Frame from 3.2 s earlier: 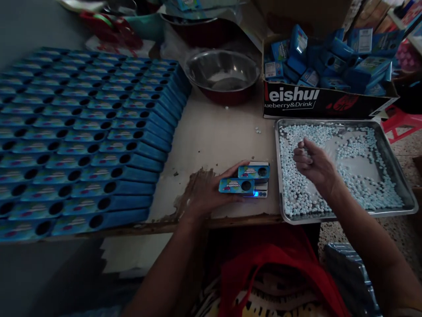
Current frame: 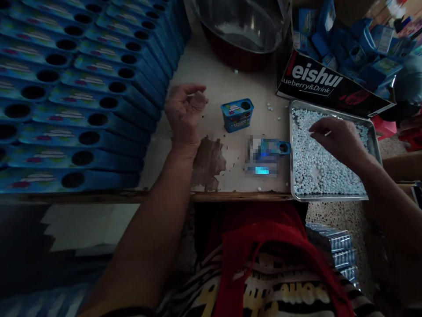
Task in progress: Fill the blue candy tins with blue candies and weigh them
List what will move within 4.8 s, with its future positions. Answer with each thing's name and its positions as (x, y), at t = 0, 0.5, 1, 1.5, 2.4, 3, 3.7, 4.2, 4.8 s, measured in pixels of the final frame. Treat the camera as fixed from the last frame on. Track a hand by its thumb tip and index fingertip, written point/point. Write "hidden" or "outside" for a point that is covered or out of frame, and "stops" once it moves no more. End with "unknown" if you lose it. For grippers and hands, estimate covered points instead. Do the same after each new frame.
blue candy tin: (275, 148) (275, 148) (275, 148) (275, 148) (216, 68) (141, 180) stops
blue candy tin: (237, 114) (237, 114) (237, 114) (237, 114) (237, 114) (237, 114) (238, 113) (267, 138) (321, 149)
right hand: (307, 142)/(305, 136) (302, 164)/(302, 164) (312, 155)/(312, 155) (286, 152)/(278, 144) (301, 180)/(303, 154) (298, 182)/(295, 158) (301, 155)/(299, 154) (338, 143)/(336, 149) (370, 130)/(359, 129)

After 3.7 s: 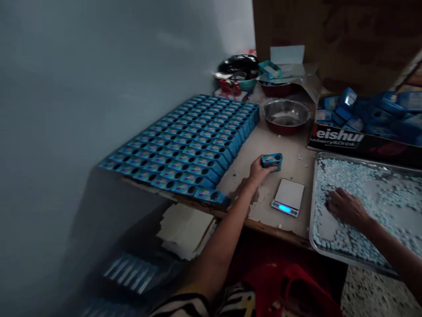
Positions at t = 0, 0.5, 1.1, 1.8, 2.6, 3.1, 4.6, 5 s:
blue candy tin: (272, 161) (287, 180) (345, 196) (346, 195) (299, 179) (291, 186) stops
left hand: (277, 168)/(270, 160) (293, 190)/(287, 176) (342, 207)/(344, 191) (345, 207)/(345, 191) (306, 190)/(297, 176) (284, 191)/(279, 171) (311, 244)/(321, 248) (278, 190)/(266, 172)
right hand: (329, 200)/(329, 200) (366, 191)/(368, 198) (394, 179)/(384, 178) (417, 171)/(388, 181) (341, 236)/(348, 208) (357, 199)/(363, 208) (345, 182)/(348, 190) (359, 174)/(363, 191)

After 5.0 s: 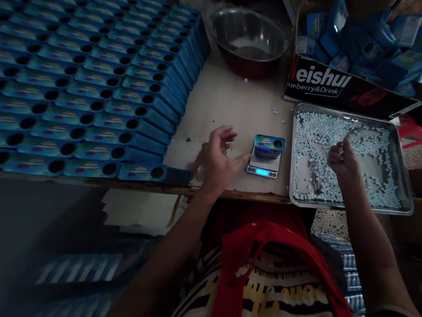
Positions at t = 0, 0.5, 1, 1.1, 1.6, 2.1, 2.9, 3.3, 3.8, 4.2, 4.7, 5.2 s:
blue candy tin: (269, 146) (306, 140) (319, 147) (317, 145) (297, 138) (268, 147) (268, 147) (268, 147) (268, 147) (301, 146) (305, 147) (145, 127)
left hand: (253, 154)/(234, 131) (310, 149)/(304, 133) (322, 157)/(320, 141) (320, 155)/(318, 139) (301, 147)/(296, 132) (267, 157)/(260, 133) (251, 145)/(239, 135) (257, 146)/(248, 132) (266, 158)/(262, 127) (292, 145)/(308, 146) (292, 145)/(306, 144) (168, 135)/(173, 112)
right hand: (341, 129)/(340, 147) (358, 103)/(349, 108) (362, 116)/(352, 120) (360, 116)/(355, 118) (350, 121)/(353, 119) (318, 167)/(321, 154) (342, 137)/(328, 144) (320, 154)/(322, 155) (321, 164)/(318, 155) (315, 139)/(304, 148) (309, 149)/(306, 148) (322, 146)/(322, 146)

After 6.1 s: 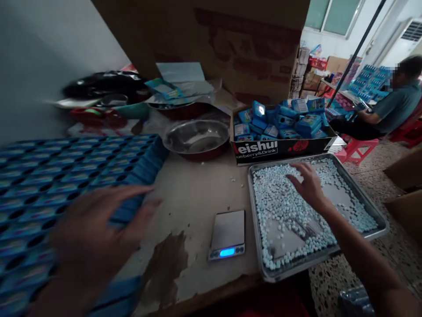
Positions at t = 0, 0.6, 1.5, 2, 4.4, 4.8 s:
blue candy tin: hidden hidden (241, 164) (258, 189) (289, 171) (307, 169)
blue candy tin: hidden hidden (281, 182) (268, 207) (285, 176) (304, 174)
right hand: (289, 172)/(288, 167) (269, 110)/(275, 109) (283, 180)/(276, 160) (260, 208)/(253, 184) (298, 175)/(293, 178) (314, 174)/(312, 176)

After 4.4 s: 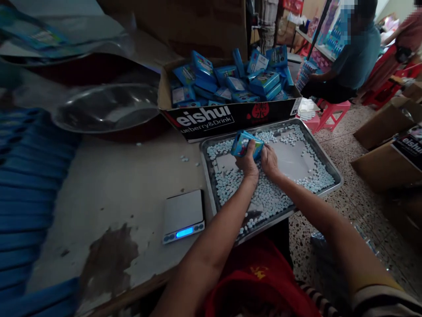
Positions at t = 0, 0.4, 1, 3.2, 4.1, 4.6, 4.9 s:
blue candy tin: (249, 141) (264, 135) (243, 148) (241, 156) (234, 155) stops
blue candy tin: (246, 147) (260, 142) (244, 157) (243, 164) (236, 166) stops
handful of blue candies: hidden hidden (263, 145) (243, 141) hidden hidden (246, 149)
left hand: (255, 138)/(249, 140) (273, 136)/(261, 131) (254, 166)/(237, 147) (249, 173)/(236, 154) (235, 171)/(231, 152) (230, 172)/(225, 154) (241, 173)/(228, 157)
right hand: (262, 145)/(258, 148) (279, 142)/(276, 144) (271, 123)/(263, 130) (238, 127)/(242, 134) (245, 168)/(245, 153) unknown

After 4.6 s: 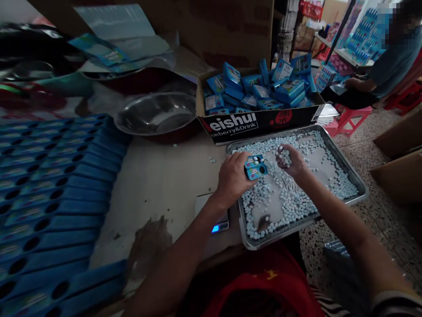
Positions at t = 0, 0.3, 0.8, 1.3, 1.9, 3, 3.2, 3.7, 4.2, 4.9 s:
blue candy tin: (254, 161) (257, 162) (258, 166) (257, 159) (256, 169) (265, 173) (269, 172) (221, 177) (197, 197) (198, 152)
blue candy tin: (256, 172) (259, 171) (260, 174) (260, 169) (259, 182) (268, 184) (271, 183) (227, 189) (204, 212) (194, 167)
left hand: (254, 176)/(251, 159) (265, 178)/(255, 162) (265, 182)/(255, 164) (269, 179)/(256, 158) (260, 187)/(254, 169) (272, 190)/(263, 169) (277, 189)/(264, 167) (243, 201)/(223, 175) (217, 219)/(201, 187) (204, 171)/(193, 148)

